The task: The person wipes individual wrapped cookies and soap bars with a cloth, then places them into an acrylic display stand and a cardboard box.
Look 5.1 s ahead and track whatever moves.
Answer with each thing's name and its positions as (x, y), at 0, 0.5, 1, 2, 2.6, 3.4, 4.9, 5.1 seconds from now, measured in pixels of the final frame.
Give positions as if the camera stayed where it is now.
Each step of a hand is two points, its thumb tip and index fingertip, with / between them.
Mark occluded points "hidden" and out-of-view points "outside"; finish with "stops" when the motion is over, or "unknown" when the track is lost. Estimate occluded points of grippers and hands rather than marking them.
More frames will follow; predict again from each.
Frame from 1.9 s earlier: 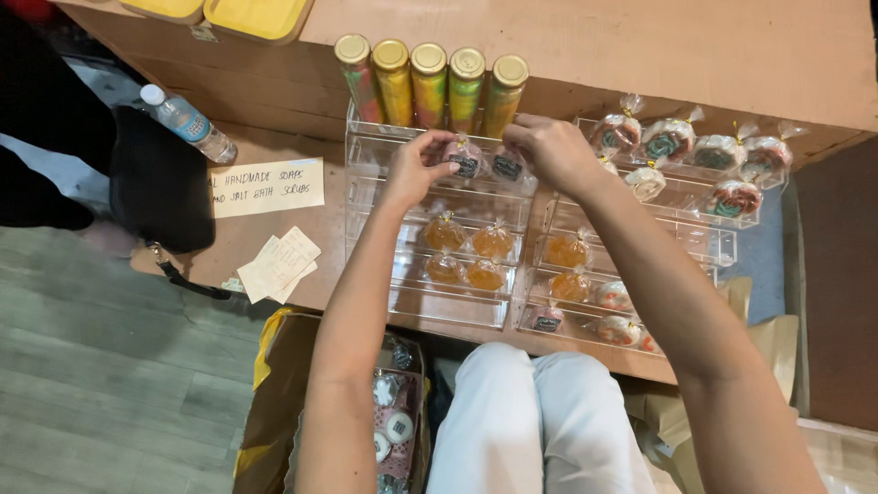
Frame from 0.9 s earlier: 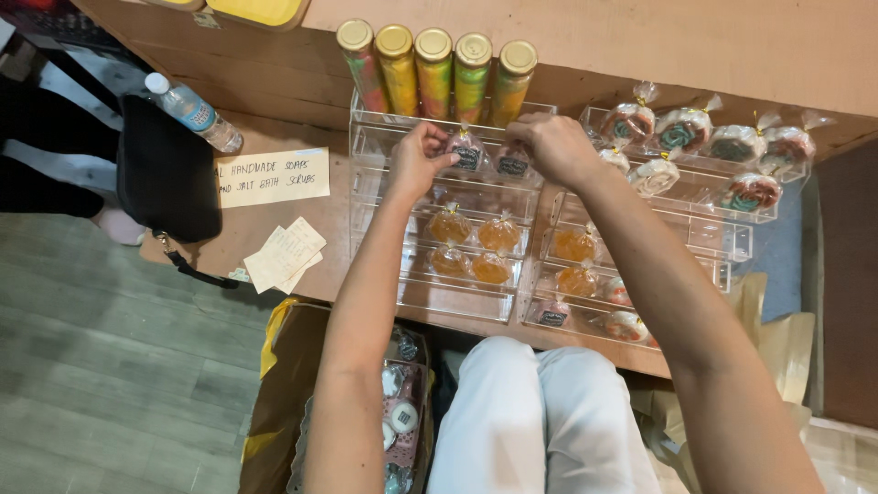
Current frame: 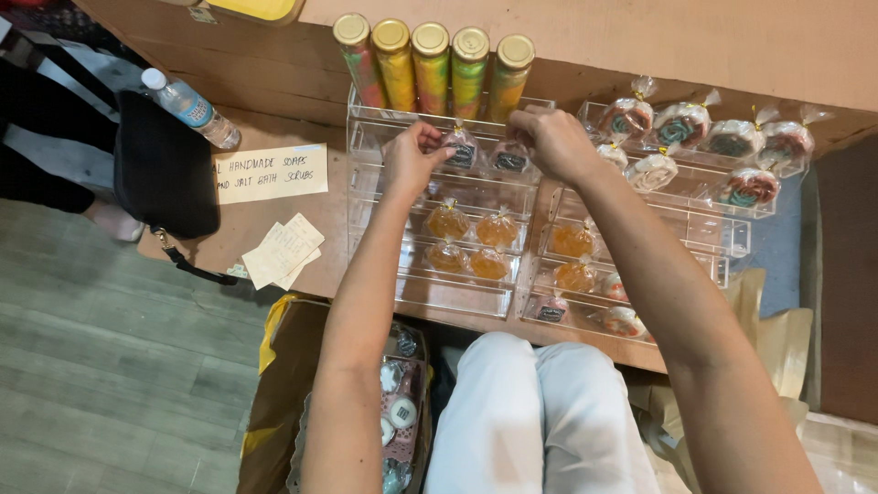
pink wrapped soap with black label: (460, 151) (441, 147) (466, 149) (470, 169) stops
white wiping cloth: hidden hidden hidden (455, 264) (399, 349) (405, 340) (604, 341) (578, 390)
dark brown wrapped soap: hidden hidden hidden hidden hidden hidden (539, 363) (558, 376)
left hand: (466, 154)/(452, 134) (445, 149)/(437, 126) (469, 155)/(460, 133) (458, 249)/(442, 225) (332, 343)/(329, 338) (417, 321)/(404, 308) (519, 389)/(518, 355) (564, 381)/(577, 367)
right hand: (507, 142)/(505, 142) (513, 137)/(511, 140) (512, 142)/(510, 142) (450, 245)/(437, 243) (393, 331)/(393, 321) (415, 320)/(407, 318) (627, 361)/(625, 351) (594, 420)/(587, 397)

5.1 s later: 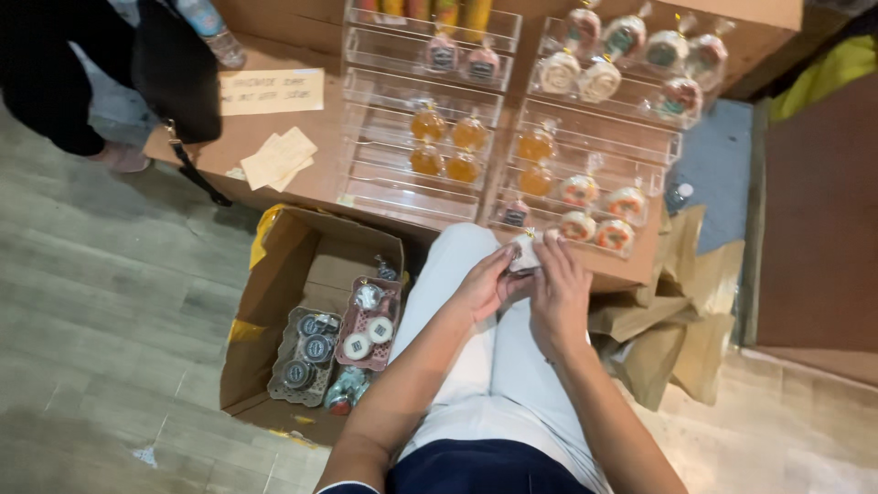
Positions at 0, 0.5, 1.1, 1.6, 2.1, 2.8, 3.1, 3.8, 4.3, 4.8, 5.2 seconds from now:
white wiping cloth: (528, 251) (558, 255) (538, 249) (571, 244) (574, 242) (598, 245) (592, 252) (593, 251) (558, 249) (556, 250) (537, 230)
dark brown wrapped soap: (514, 252) hidden hidden (545, 254) (549, 254) (573, 260) (567, 263) (565, 260) (576, 262) (592, 253) (569, 257)
left hand: (519, 253)/(531, 247) (524, 258)/(536, 258) (516, 238)/(537, 247) (534, 252)/(540, 241) (550, 249)/(558, 237) (563, 260)/(568, 240) (554, 266)/(560, 248) (546, 264)/(555, 241) (552, 258)/(555, 244) (548, 291)/(550, 244) (545, 249)/(548, 252)
right hand: (540, 278)/(534, 254) (530, 293)/(527, 264) (533, 273)/(530, 257) (570, 256)/(570, 245) (571, 269)/(576, 240) (603, 268)/(595, 247) (603, 268)/(599, 250) (580, 274)/(611, 236) (560, 281)/(579, 248) (585, 265)/(603, 240) (554, 273)/(574, 252)

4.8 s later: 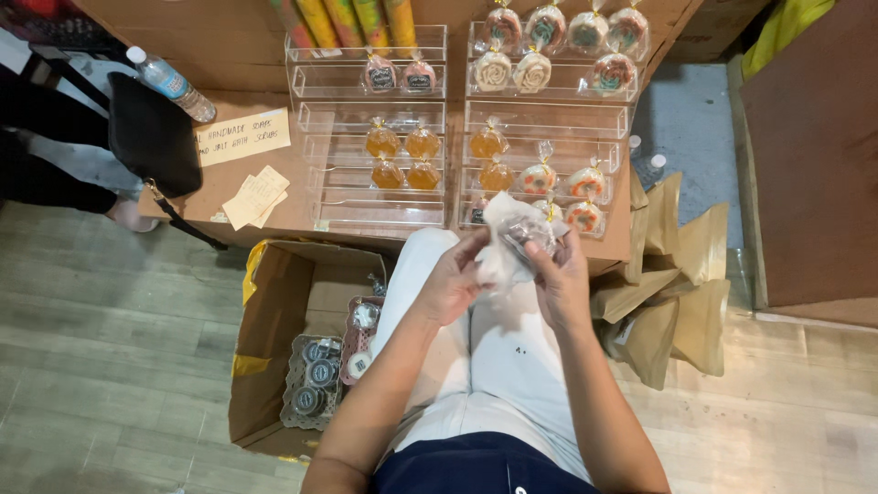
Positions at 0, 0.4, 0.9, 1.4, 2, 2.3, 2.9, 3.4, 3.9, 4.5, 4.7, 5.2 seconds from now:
white wiping cloth: (502, 240) (479, 224) (469, 222) (467, 224) (459, 205) (490, 246) (497, 237) (469, 219) (491, 237) (510, 241) (503, 239) (481, 222)
dark brown wrapped soap: (531, 237) (515, 245) (509, 248) (512, 247) (520, 248) (526, 258) (510, 263) (507, 255) (522, 267) (529, 268) (527, 264) (525, 234)
left hand: (499, 281)/(498, 236) (490, 241)/(493, 243) (482, 232)/(481, 236) (488, 238)/(481, 228) (444, 211)/(461, 221) (519, 262)/(518, 233) (510, 259)/(511, 241) (497, 221)/(513, 242) (504, 231)/(537, 260) (513, 233)/(552, 266) (505, 229)/(544, 258) (503, 226)/(511, 230)
right hand: (524, 250)/(542, 223) (502, 263)/(520, 240) (497, 263)/(514, 234) (496, 260)/(520, 229) (512, 270)/(537, 233) (497, 283)/(514, 249) (491, 290)/(513, 254) (504, 277)/(525, 243) (521, 293)/(525, 253) (527, 290)/(538, 254) (525, 284)/(539, 247) (522, 254)/(547, 229)

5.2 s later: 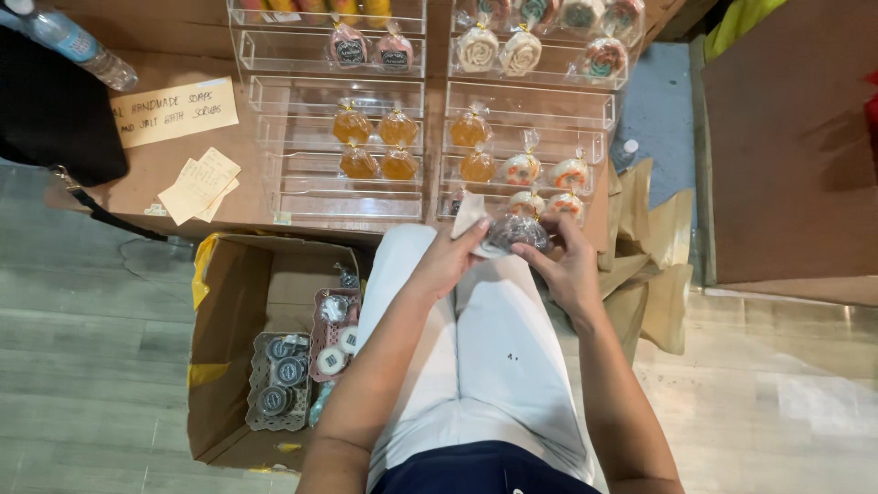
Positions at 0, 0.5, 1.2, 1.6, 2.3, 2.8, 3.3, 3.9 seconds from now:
white wiping cloth: (471, 220) (446, 190) (361, 55) (364, 79) (379, 90) (465, 148) (456, 216) (405, 155)
dark brown wrapped soap: (517, 232) (502, 186) (393, 62) (390, 78) (404, 92) (397, 95) stops
left hand: (495, 225)/(502, 228) (471, 187)/(469, 184) (397, 74)/(383, 53) (388, 91)/(377, 65) (390, 100)/(386, 78) (468, 166)/(459, 137) (452, 215)/(451, 206) (386, 167)/(334, 153)
right hand: (515, 254)/(540, 227) (495, 205)/(517, 184) (399, 95)/(396, 50) (401, 104)/(394, 64) (511, 131)/(507, 107) (501, 173)/(498, 157) (461, 215)/(460, 203) (401, 173)/(390, 138)

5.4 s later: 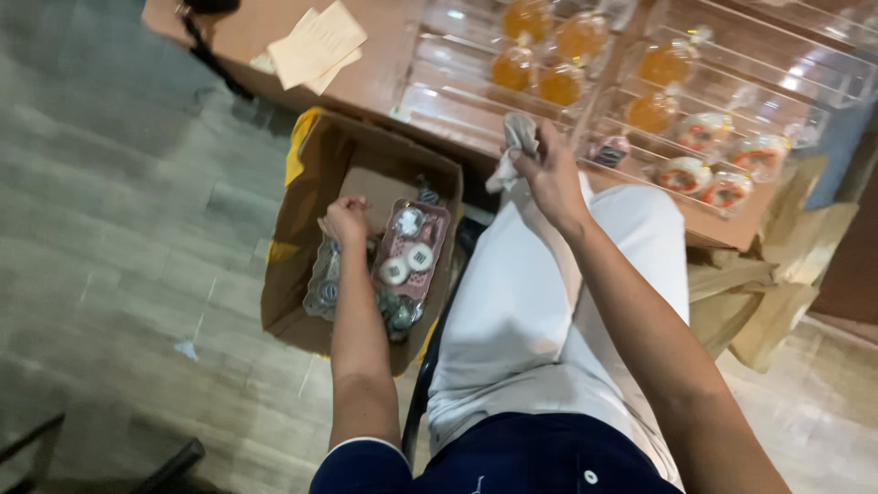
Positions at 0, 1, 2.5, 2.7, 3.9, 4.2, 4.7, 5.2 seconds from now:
white wiping cloth: (514, 148) (504, 184) (497, 179) (497, 168) (736, 333) (727, 325) (731, 335) (745, 311)
dark wrapped soap with black label: (427, 195) (427, 195) (417, 177) (421, 176) (716, 299) (723, 296) (726, 304) (721, 306)
left hand: (363, 196)/(368, 201) (409, 213)/(398, 197) (425, 173)/(412, 173) (422, 176)/(418, 169) (730, 262)/(739, 303) (727, 254)/(744, 302) (736, 259)/(751, 304) (742, 260)/(752, 303)
right hand: (512, 162)/(515, 139) (510, 190)/(520, 176) (500, 181)/(507, 170) (508, 177)/(505, 171) (693, 347)/(705, 322) (699, 352)/(709, 328) (714, 362)/(731, 336) (740, 352)/(751, 329)

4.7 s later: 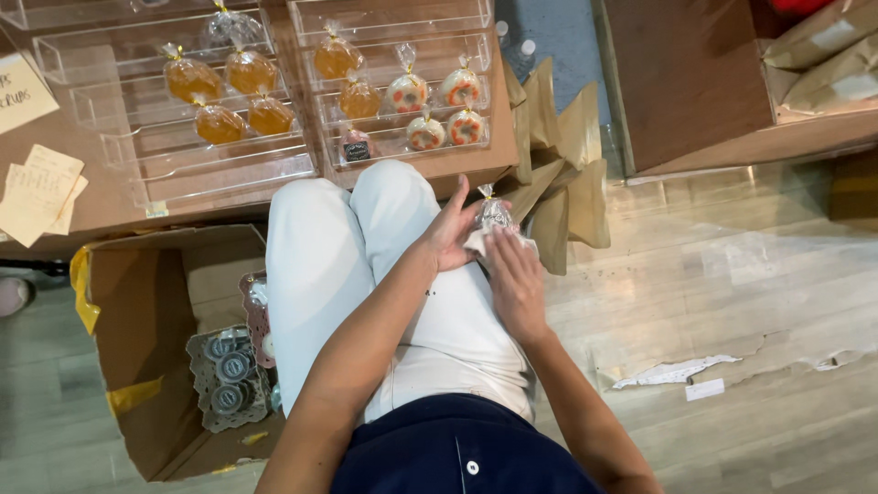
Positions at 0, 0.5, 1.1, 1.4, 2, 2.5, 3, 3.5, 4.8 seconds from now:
white wiping cloth: (494, 242) (502, 215) (505, 235) (508, 244) (484, 234) (480, 208) (491, 240) (486, 214) (522, 229)
dark wrapped soap with black label: (494, 217) (489, 221) (491, 220) (492, 219) (493, 216) (478, 238) (498, 215) (490, 241) (496, 227)
left hand: (466, 180)/(511, 206) (467, 179)/(510, 205) (472, 179)/(514, 207) (471, 178)/(514, 208) (469, 177)/(509, 207) (472, 177)/(517, 205) (464, 175)/(509, 197) (471, 182)/(518, 208) (509, 214)/(504, 217)
right hand: (499, 269)/(491, 242) (520, 248)/(512, 227) (533, 258)/(518, 238) (536, 270)/(526, 246) (487, 268)/(477, 243) (492, 234)/(483, 211) (502, 263)/(488, 246) (502, 241)/(488, 221) (531, 233)/(533, 219)

